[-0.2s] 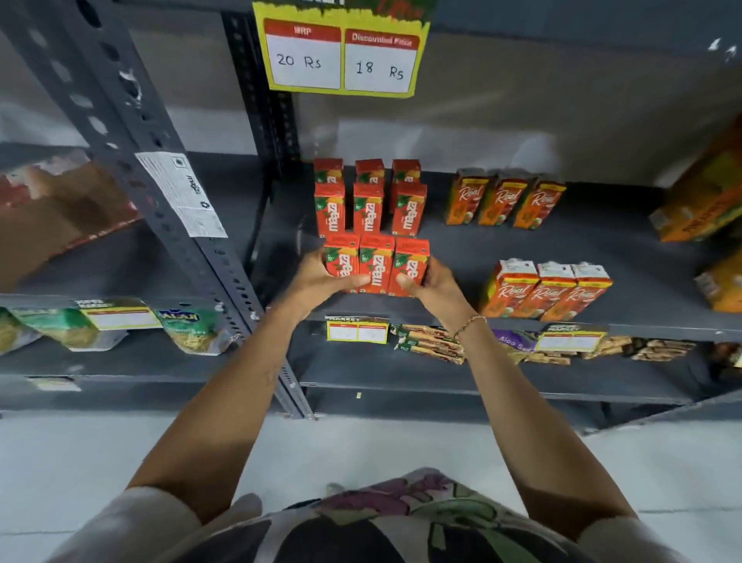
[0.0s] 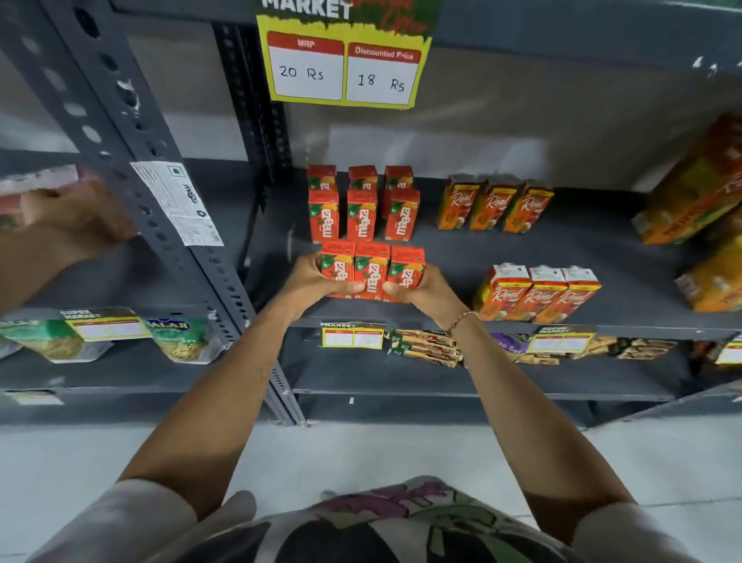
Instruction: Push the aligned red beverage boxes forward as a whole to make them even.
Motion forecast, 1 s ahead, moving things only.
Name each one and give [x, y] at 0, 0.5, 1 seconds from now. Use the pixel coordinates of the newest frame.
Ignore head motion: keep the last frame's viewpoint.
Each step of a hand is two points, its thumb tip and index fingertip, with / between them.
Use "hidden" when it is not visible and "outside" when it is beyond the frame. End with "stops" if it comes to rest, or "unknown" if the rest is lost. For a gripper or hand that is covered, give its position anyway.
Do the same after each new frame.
row of three red Maaza juice boxes: [371, 270] [371, 284] [370, 285]
left hand: [360, 294]/[353, 268] [361, 307]/[354, 284] [363, 309]/[353, 283]

